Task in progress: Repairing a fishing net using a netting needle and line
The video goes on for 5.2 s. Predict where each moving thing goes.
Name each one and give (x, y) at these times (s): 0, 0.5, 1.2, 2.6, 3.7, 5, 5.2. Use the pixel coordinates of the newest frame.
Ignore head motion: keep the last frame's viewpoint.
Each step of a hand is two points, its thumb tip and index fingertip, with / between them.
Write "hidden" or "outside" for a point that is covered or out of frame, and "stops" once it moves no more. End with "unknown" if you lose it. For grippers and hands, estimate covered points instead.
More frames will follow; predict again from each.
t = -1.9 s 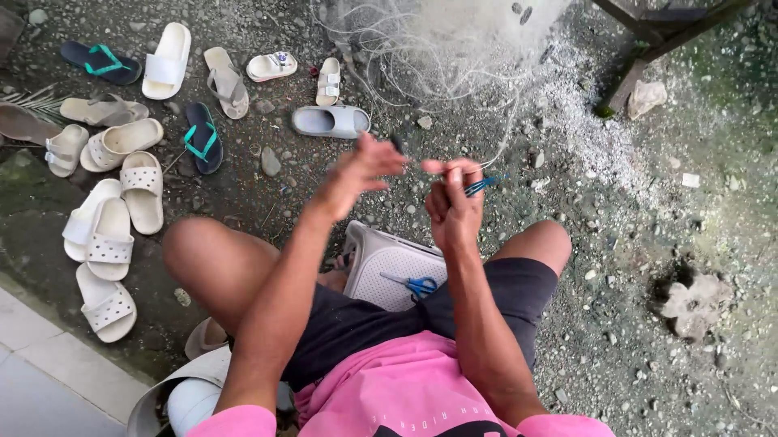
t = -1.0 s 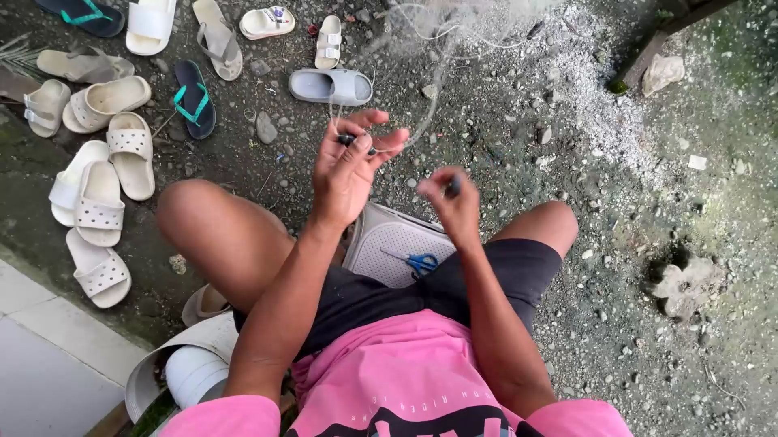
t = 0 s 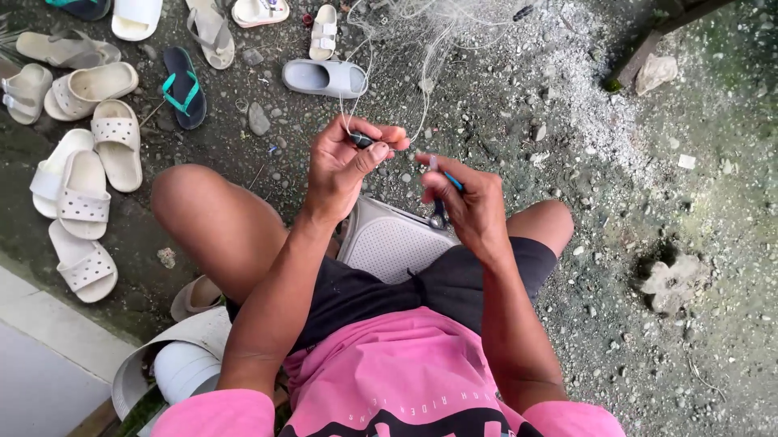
blue-handled scissors: (438, 204) (427, 195) (424, 217) (407, 255) (405, 263) stops
blue netting needle: (452, 181) (450, 173) (444, 189) (397, 230) (468, 133) (531, 139) (472, 150)
fishing net line with dark sinker: (362, 140) (379, 152) (341, 126) (328, 117) (444, 130) (393, 120) (376, 114)
left hand: (388, 144)/(379, 134) (405, 160)/(396, 148) (358, 127)/(351, 122) (345, 120)/(336, 113) (458, 171)/(465, 143) (413, 144)/(420, 157) (414, 142)/(419, 140)
right hand: (422, 180)/(414, 164) (414, 161)/(410, 159) (419, 183)/(410, 187) (383, 232)/(387, 234) (466, 137)/(462, 86) (581, 123)/(550, 102) (446, 147)/(445, 121)

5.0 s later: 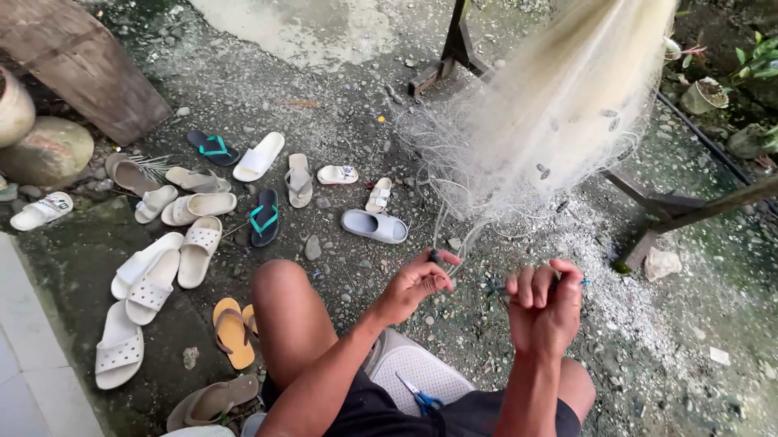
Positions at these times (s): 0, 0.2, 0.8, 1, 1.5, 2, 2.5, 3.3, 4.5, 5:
blue netting needle: (537, 284) (492, 287) (502, 303) (507, 305) (481, 307) (508, 282) (517, 295) (525, 337) (541, 316) (507, 288)
fishing net line with dark sinker: (434, 257) (423, 250) (422, 248) (421, 247) (425, 257) (415, 251) (425, 267) (443, 295) (450, 295) (444, 297)
left hand: (447, 276)/(451, 288) (449, 274)/(452, 274) (444, 276)/(444, 275) (443, 275)/(444, 272) (440, 280)/(441, 278) (427, 258)/(407, 239) (443, 268)/(437, 263) (485, 294)/(455, 289) (491, 294)/(460, 290) (480, 297)/(451, 292)
right hand: (574, 278)/(549, 260) (473, 281)/(473, 263) (464, 283)/(467, 280) (469, 283)/(472, 279) (448, 283)/(448, 280) (486, 271)/(483, 272) (496, 280)/(494, 279) (506, 316)/(502, 312) (498, 294)/(499, 292) (503, 283)/(505, 283)

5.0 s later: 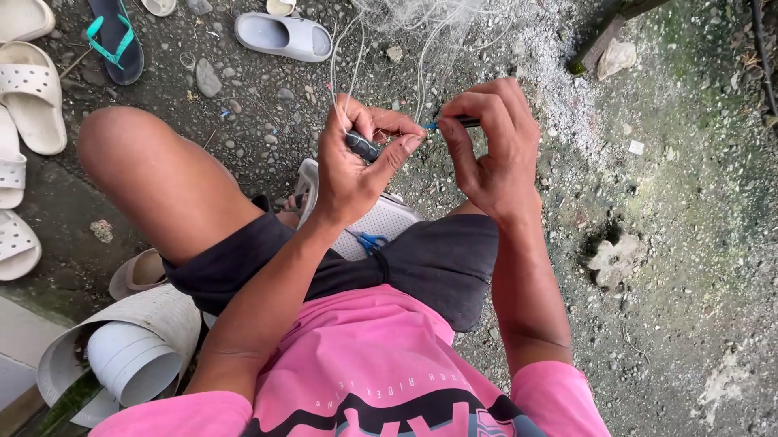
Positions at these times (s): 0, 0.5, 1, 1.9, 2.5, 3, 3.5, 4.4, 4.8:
blue netting needle: (452, 123) (448, 118) (397, 218) (424, 173) (443, 142) (457, 122) (439, 222) (421, 136) (428, 132)
fishing net line with dark sinker: (362, 146) (365, 138) (358, 122) (357, 136) (350, 129) (348, 137) (345, 147) (336, 134) (350, 135)
left hand: (414, 139)/(372, 136) (421, 139)/(376, 129) (423, 114)/(376, 114) (410, 122)/(369, 128) (403, 118)/(360, 121) (403, 123)/(359, 126) (397, 141)/(356, 140) (380, 104)/(351, 128) (390, 110)/(359, 132)
right hand: (446, 116)/(451, 114) (443, 115)/(448, 105) (377, 233)/(366, 245) (499, 116)/(495, 91) (433, 136)/(420, 106) (467, 117)/(462, 83) (429, 217)/(424, 197) (413, 131)/(413, 125) (416, 121)/(415, 99)

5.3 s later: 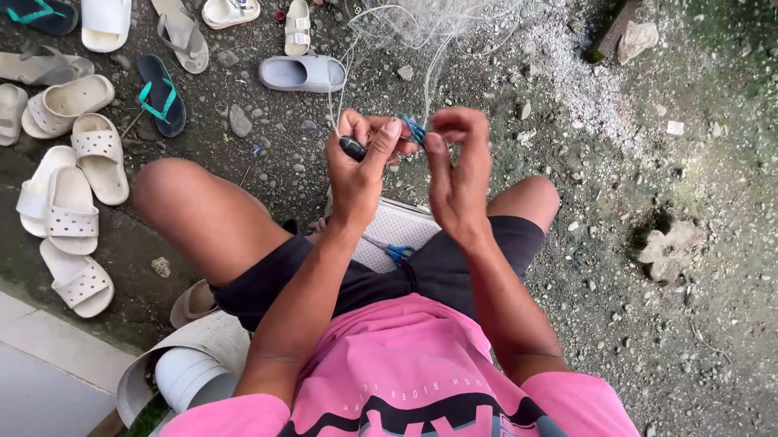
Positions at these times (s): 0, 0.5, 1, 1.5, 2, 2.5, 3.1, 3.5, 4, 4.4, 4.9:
blue netting needle: (417, 132) (405, 97) (480, 134) (408, 210) (433, 147) (430, 146) (428, 140) (441, 179) (423, 155) (411, 141) (495, 176)
fishing net line with dark sinker: (353, 148) (360, 131) (355, 146) (351, 158) (353, 161) (363, 158) (374, 153) (351, 150) (355, 154) (354, 151) (378, 133)
left hand: (391, 121)/(366, 145) (398, 106)/(373, 130) (398, 123)/(371, 147) (398, 141)/(366, 158) (375, 153)/(368, 164) (385, 159)/(377, 158) (404, 160)/(384, 149) (388, 129)/(375, 150) (386, 127)/(378, 158) (389, 125)/(376, 156) (404, 129)/(392, 130)
right hand: (444, 136)/(443, 119) (426, 100)/(409, 92) (472, 151)/(473, 129) (399, 202)/(392, 185) (448, 144)/(435, 134) (425, 138)/(429, 139) (395, 169)/(396, 150) (476, 262)/(436, 257) (414, 151)/(418, 147) (420, 144)/(420, 139) (497, 187)/(489, 183)

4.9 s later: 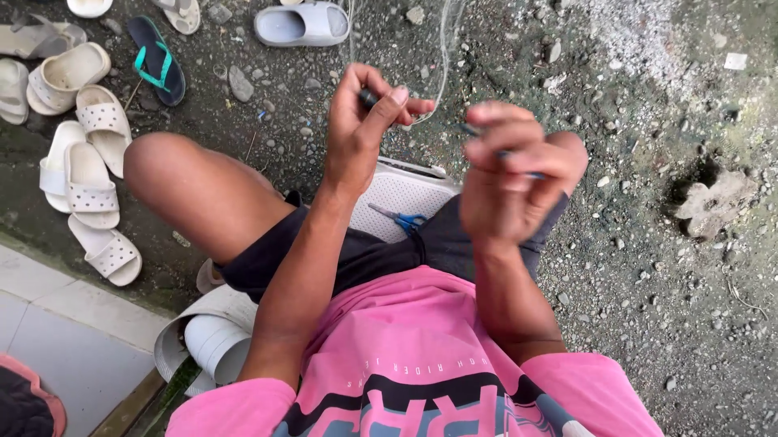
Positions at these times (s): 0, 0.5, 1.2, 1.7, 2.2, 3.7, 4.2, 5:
blue netting needle: (501, 152) (463, 126) (422, 191) (450, 176) (445, 127) (453, 207) (450, 106) (404, 98)
fishing net line with dark sinker: (370, 98) (373, 91) (361, 94) (368, 108) (373, 107) (357, 110) (340, 110) (345, 105)
left hand: (400, 93)/(387, 95) (403, 77)/(402, 81) (389, 78)/(392, 83) (412, 130)/(379, 106) (388, 104)/(395, 107) (399, 107)/(375, 106) (367, 114)/(356, 102) (376, 121)/(363, 103)
right hand: (504, 166)/(495, 160) (446, 118)/(446, 114) (414, 170)/(404, 152) (449, 182)/(415, 166) (421, 113)/(433, 112) (425, 188)/(409, 176) (463, 108)/(441, 63) (401, 86)/(411, 88)

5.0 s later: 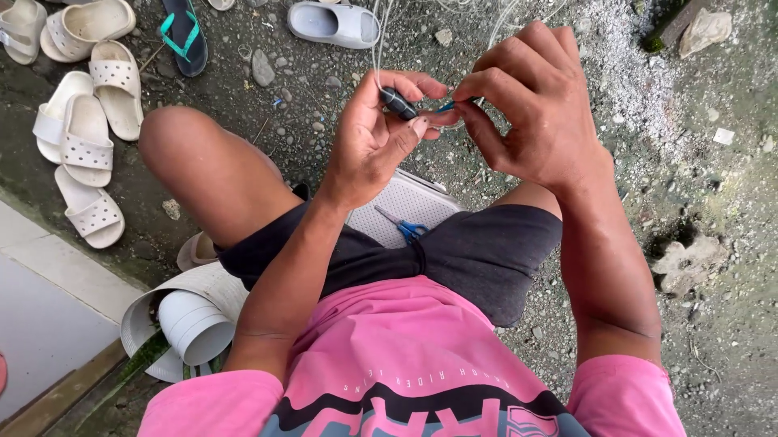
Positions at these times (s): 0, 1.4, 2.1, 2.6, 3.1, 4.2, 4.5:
blue netting needle: (452, 106) (447, 111) (381, 187) (467, 244) (512, 129) (441, 125) (431, 142)
fishing net line with dark sinker: (397, 102) (391, 100) (365, 74) (368, 101) (365, 110) (373, 110) (373, 109)
left hand: (424, 122)/(414, 103) (419, 117)/(407, 93) (395, 90)/(381, 68) (421, 123)/(380, 100) (391, 113)/(386, 111) (395, 110)/(396, 110) (404, 116)/(392, 108)
right hand: (452, 94)/(461, 98) (450, 95)/(458, 102) (423, 223)/(405, 235) (455, 262)/(478, 195) (514, 133)/(501, 108) (436, 118)/(435, 117) (448, 143)/(436, 121)

